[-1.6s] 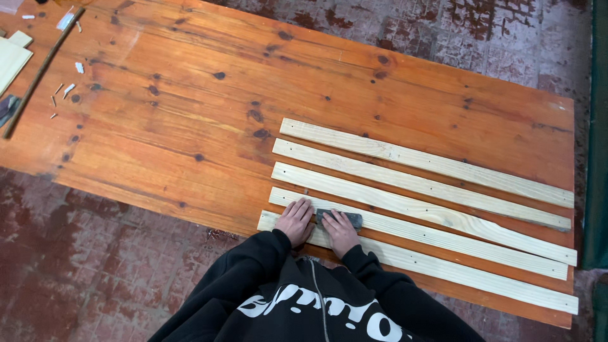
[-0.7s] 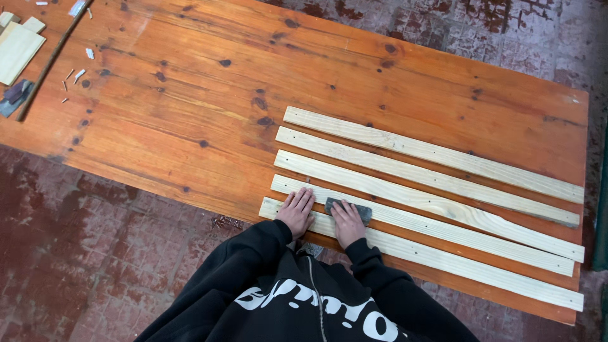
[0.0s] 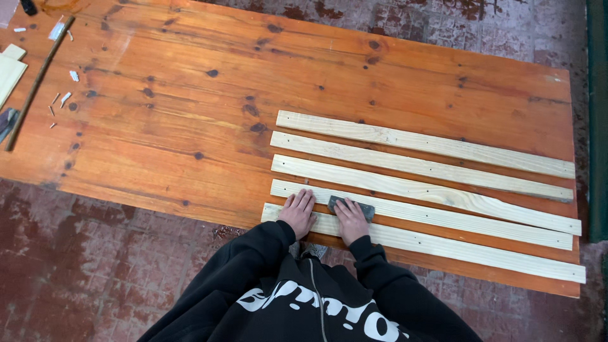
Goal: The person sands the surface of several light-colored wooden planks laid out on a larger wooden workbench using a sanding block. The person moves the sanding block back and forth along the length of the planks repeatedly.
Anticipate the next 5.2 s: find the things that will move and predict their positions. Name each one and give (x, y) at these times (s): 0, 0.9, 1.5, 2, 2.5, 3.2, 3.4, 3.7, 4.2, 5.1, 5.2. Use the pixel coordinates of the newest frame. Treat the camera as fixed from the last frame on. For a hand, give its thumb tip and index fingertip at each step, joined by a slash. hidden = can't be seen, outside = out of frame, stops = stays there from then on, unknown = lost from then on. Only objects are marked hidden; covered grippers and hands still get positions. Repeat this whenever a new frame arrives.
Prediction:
left hand: (316, 218)/(314, 197) (316, 220)/(313, 197) (316, 216)/(313, 197) (321, 209)/(317, 198) (324, 207)/(320, 198) (323, 210)/(320, 199) (321, 211)/(320, 198) (321, 212)/(319, 198) (324, 217)/(322, 199) stops

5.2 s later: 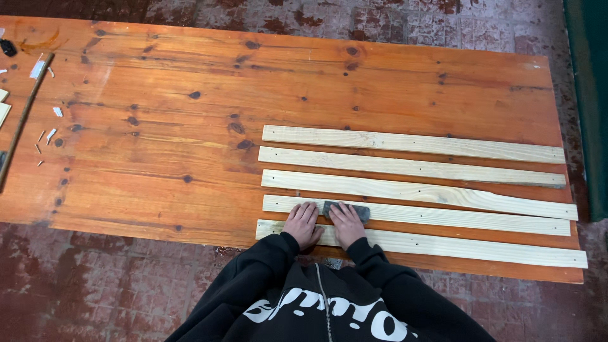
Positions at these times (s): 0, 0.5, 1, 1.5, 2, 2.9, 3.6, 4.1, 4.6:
dark gray sanding block: (346, 211) (352, 210) (357, 211) (355, 215) (351, 213) (358, 218) (358, 215) (358, 212) (361, 210)
left hand: (324, 230)/(318, 208) (324, 229)/(318, 208) (327, 230)/(321, 208) (327, 227)/(321, 209) (328, 227)/(321, 209) (333, 232)/(330, 213) stops
right hand: (335, 222)/(328, 211) (339, 219)/(334, 208) (346, 221)/(339, 210) (344, 225)/(336, 215) (340, 222)/(333, 212) (347, 228)/(339, 218) (346, 225)/(340, 215) (345, 220)/(340, 209) (349, 218)/(344, 207)

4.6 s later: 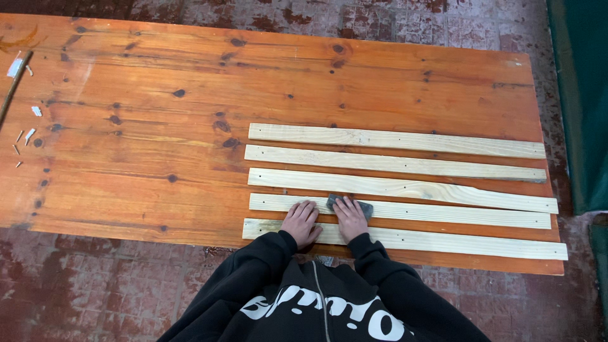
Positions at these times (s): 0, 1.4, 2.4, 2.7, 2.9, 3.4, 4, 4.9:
dark gray sanding block: (350, 206) (351, 208) (349, 210) (355, 209) (350, 208) (355, 211) (363, 210) (361, 206)
left hand: (322, 228)/(318, 210) (330, 227)/(324, 207) (328, 229)/(323, 207) (324, 228)/(322, 207) (322, 229)/(323, 207) (326, 226)/(323, 205) (331, 220)/(326, 203) (336, 223)/(330, 204)
right hand: (337, 215)/(332, 204) (340, 216)/(334, 207) (339, 221)/(332, 212) (344, 217)/(338, 208) (338, 215)/(332, 205) (343, 217)/(338, 208) (353, 219)/(346, 211) (350, 214)/(344, 206)

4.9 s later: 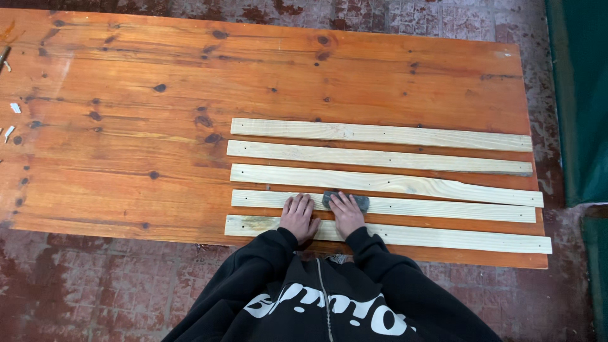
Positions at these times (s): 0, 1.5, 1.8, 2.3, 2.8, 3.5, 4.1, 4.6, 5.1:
dark gray sanding block: (346, 201) (348, 203) (354, 210) (348, 209) (349, 203) (353, 204) (356, 205) (348, 208) (354, 202)
right hand: (335, 210)/(328, 201) (335, 212)/(329, 203) (343, 219)/(336, 211) (337, 218)/(330, 209) (336, 211)/(331, 202) (341, 212)/(336, 204) (345, 214)/(338, 206) (337, 218)/(330, 209) (343, 210)/(337, 202)

